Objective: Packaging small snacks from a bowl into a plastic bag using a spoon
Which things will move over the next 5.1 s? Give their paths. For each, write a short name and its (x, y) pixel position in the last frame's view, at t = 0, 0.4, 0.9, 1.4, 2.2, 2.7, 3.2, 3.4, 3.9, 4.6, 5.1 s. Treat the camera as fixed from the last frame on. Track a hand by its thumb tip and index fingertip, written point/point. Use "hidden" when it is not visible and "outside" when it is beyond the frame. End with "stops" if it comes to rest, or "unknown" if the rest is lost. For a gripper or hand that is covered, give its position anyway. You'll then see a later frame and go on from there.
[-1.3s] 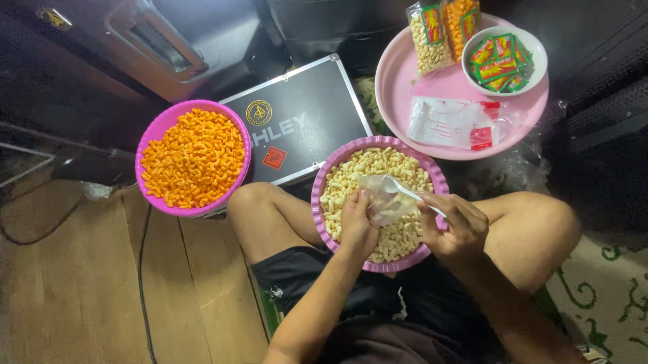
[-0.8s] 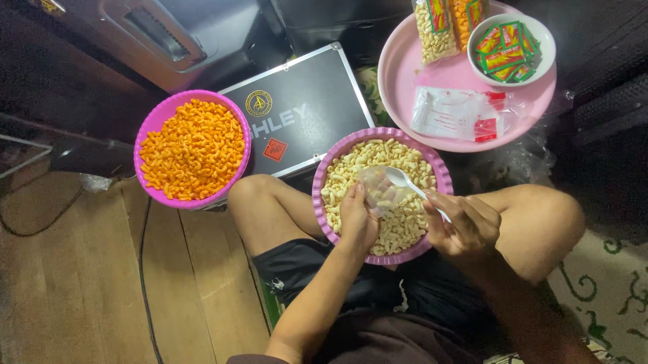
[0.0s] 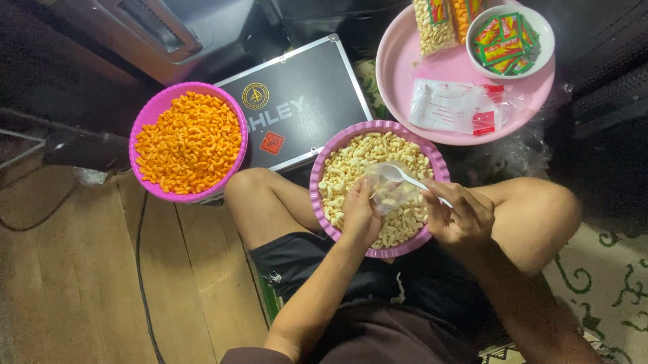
white plastic spoon: (414, 182) (428, 181) (437, 149) (438, 154) (434, 162) (423, 167) (434, 169) (448, 160) (396, 187) (418, 177) (425, 168)
small clear plastic bag: (388, 188) (380, 186) (350, 181) (358, 180) (355, 181) (357, 181) (355, 178) (358, 180) (368, 180) (386, 181) (390, 179)
left hand: (367, 179)/(374, 173) (359, 177)/(366, 171) (329, 177)/(336, 168) (340, 174)/(348, 166) (337, 176)/(345, 166) (338, 174)/(345, 165) (336, 173)/(343, 165) (339, 170)/(346, 164) (358, 164)/(366, 160) (370, 174)/(370, 162) (373, 172)/(374, 159)
right hand: (421, 188)/(422, 178) (448, 187)/(441, 186) (448, 153)/(448, 153) (449, 153)/(448, 150) (455, 160)/(453, 155) (441, 165)/(440, 160) (456, 165)/(455, 162) (476, 157)/(475, 155) (406, 184)/(405, 182) (431, 170)/(434, 168) (445, 164)/(445, 164)

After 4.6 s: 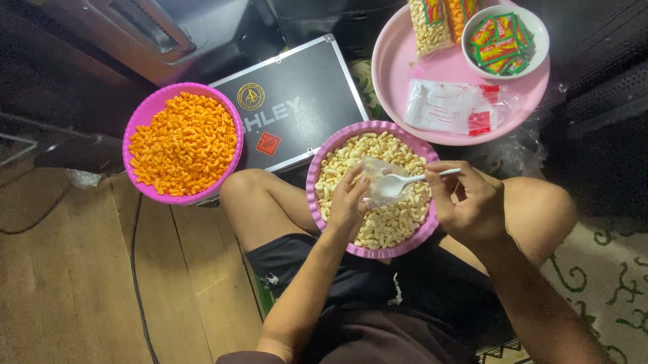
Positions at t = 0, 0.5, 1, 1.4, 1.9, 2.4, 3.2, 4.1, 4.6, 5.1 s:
white plastic spoon: (414, 179) (421, 170) (420, 173) (420, 175) (413, 181) (422, 170) (430, 165) (440, 167) (406, 185) (412, 180)
small clear plastic bag: (383, 182) (386, 180) (385, 180) (382, 180) (378, 176) (382, 180) (352, 182) (360, 184) (371, 180) (377, 180)
left hand: (366, 176)/(366, 163) (369, 173)/(370, 160) (372, 178)/(368, 162) (370, 177)/(364, 162) (365, 174)/(366, 163) (376, 185)/(366, 164) (328, 176)/(340, 167) (337, 177)/(350, 169) (348, 172)/(358, 166) (359, 175)/(369, 168)
right hand: (427, 172)/(430, 169) (441, 165)/(441, 165) (435, 166)/(434, 167) (433, 168)/(433, 168) (426, 171)/(426, 168) (440, 163)/(440, 163) (442, 163)/(441, 162) (463, 162)/(459, 158) (419, 186)/(419, 181) (428, 179)/(429, 175)

